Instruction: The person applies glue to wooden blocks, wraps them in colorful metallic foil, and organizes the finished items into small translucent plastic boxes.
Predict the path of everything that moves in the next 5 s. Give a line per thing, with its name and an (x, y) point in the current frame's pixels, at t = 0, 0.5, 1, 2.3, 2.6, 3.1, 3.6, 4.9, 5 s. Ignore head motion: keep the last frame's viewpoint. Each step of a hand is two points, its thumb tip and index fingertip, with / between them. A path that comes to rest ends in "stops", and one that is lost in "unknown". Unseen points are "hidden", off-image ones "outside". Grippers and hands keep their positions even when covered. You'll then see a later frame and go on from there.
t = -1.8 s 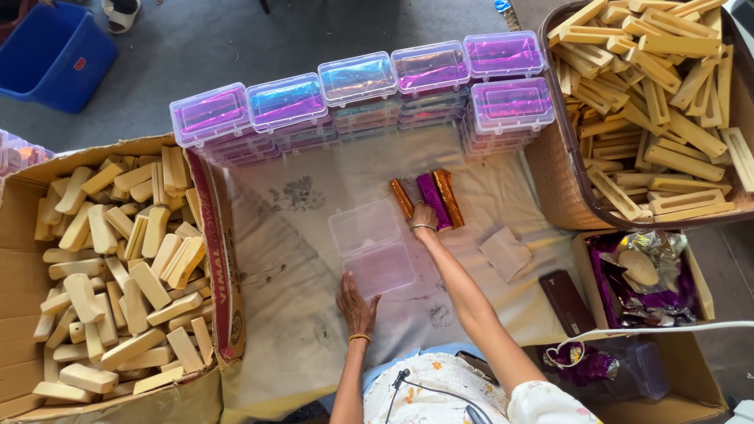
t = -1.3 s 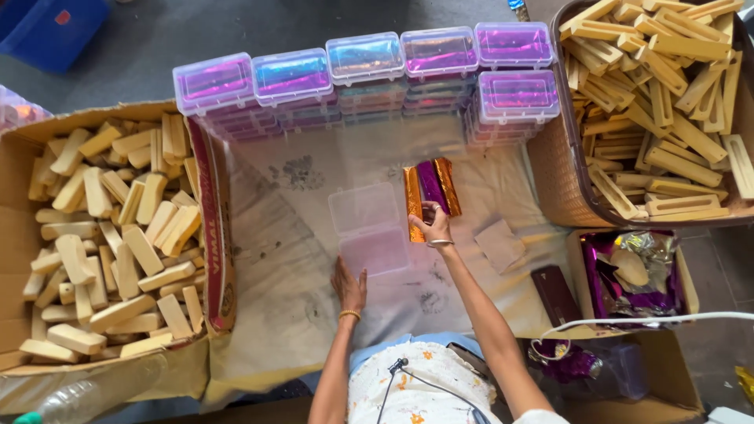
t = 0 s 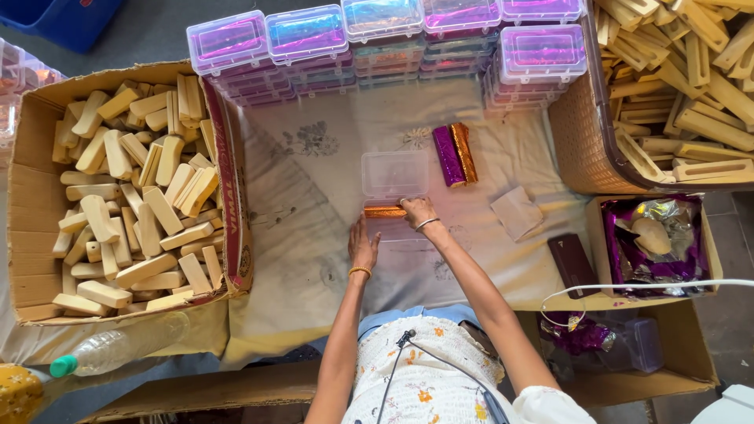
orange foil-wrapped block: (385, 212) (386, 213) (391, 213) (396, 210) (402, 207) stops
orange foil-wrapped block: (464, 153) (464, 153) (464, 153) (464, 153) (464, 153) (468, 136) (468, 141) (388, 215) (389, 215)
left hand: (381, 232)/(362, 211) (376, 229)/(363, 205) (365, 232)/(370, 209) (372, 236)/(375, 211) (397, 241)/(389, 226) (399, 235)/(389, 222) (400, 233)/(392, 221) (391, 223)/(397, 217) (390, 224)/(397, 219)
right hand: (406, 216)/(399, 202) (403, 216)/(396, 203) (412, 217)/(411, 210) (414, 219)/(420, 197) (478, 166)/(480, 163) (464, 156)/(478, 148) (464, 157)/(472, 158) (401, 234)/(406, 223) (401, 235)/(409, 224)

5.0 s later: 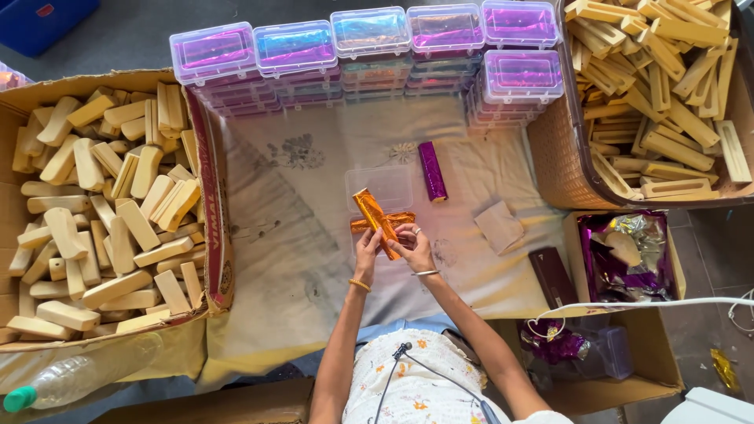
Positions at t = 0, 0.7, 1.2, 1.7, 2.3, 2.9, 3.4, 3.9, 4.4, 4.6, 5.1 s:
clear plastic hinged box: (379, 203) (379, 203) (379, 203) (379, 203) (379, 203) (379, 203) (379, 203) (382, 212) (382, 231) stops
orange foil-wrapped block: (377, 221) (373, 229) (383, 236) (388, 236) (381, 238) (389, 234) (387, 235) (389, 237) (449, 128) stops
left hand: (378, 230)/(384, 225) (371, 227)/(374, 226) (378, 239)/(380, 226) (365, 239)/(361, 233) (363, 238)/(358, 226) (392, 242)/(382, 215) (391, 240)/(379, 215) (386, 240)/(375, 215) (341, 238)/(337, 230) (363, 243)/(348, 231) (366, 243)/(352, 237)
right hand: (389, 241)/(396, 230) (396, 243)/(394, 238) (391, 245)/(393, 231) (396, 245)/(401, 226) (391, 246)/(389, 230) (410, 222)/(414, 208) (400, 226)/(413, 209) (423, 188)/(424, 181) (411, 229)/(424, 219) (412, 239)/(417, 224) (411, 244)/(422, 234)

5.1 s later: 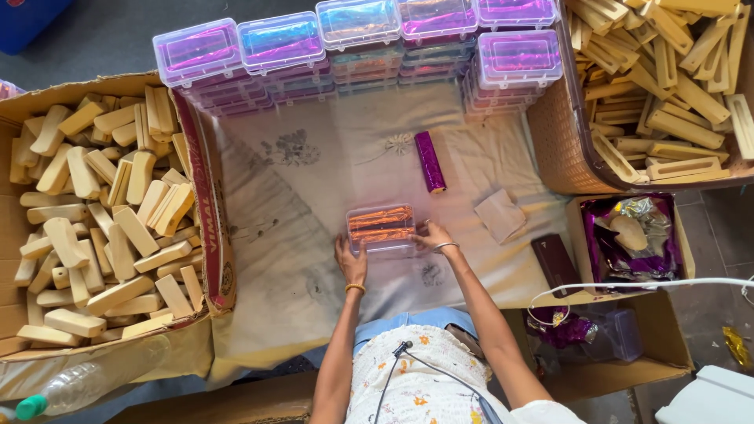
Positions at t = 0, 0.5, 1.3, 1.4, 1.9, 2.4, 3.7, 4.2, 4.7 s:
clear plastic hinged box: (381, 227) (377, 222) (432, 122) (436, 118) (440, 120) (441, 110) stops
left hand: (363, 240)/(348, 234) (359, 244)/(352, 237) (368, 257)/(374, 253) (369, 258)/(374, 254) (370, 260)/(376, 258) (373, 257)/(378, 254) (390, 259)/(395, 259) stops
right hand: (408, 239)/(419, 227) (397, 243)/(392, 241) (441, 127)/(431, 143) (444, 124)/(433, 139) (439, 133)/(441, 135) (445, 142)/(438, 144) (585, 176)/(593, 161) (599, 142)/(607, 129) (591, 136)/(589, 129)

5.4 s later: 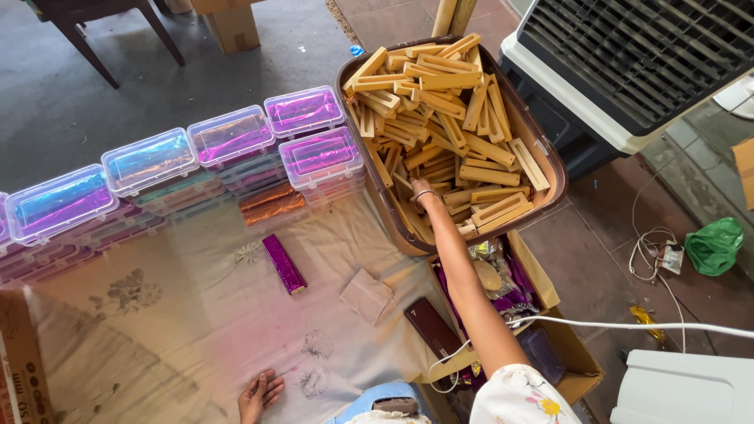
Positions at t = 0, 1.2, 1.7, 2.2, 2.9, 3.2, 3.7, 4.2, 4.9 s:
grooved wooden block: (405, 185) (402, 151) (428, 148) (420, 156) (405, 172) (412, 164) (444, 164) (377, 238) (274, 349)
grooved wooden block: hidden hidden (449, 140) (454, 173) (417, 178) (403, 180) (433, 176) (345, 279) (221, 369)
left hand: (264, 369)/(274, 366) (263, 370)/(273, 367) (262, 366)/(272, 363) (260, 365)/(271, 362) (261, 361)/(272, 358) (262, 364)/(272, 361) (261, 366)/(273, 363) (265, 370)/(276, 366) (224, 367)/(237, 362)
right hand: (411, 198)/(413, 184) (407, 164)/(416, 166) (432, 153)/(431, 159) (411, 174)/(418, 170) (397, 190)/(407, 196) (400, 186)/(413, 185) (425, 167)/(440, 165) (355, 249)/(356, 249) (263, 351)/(272, 340)

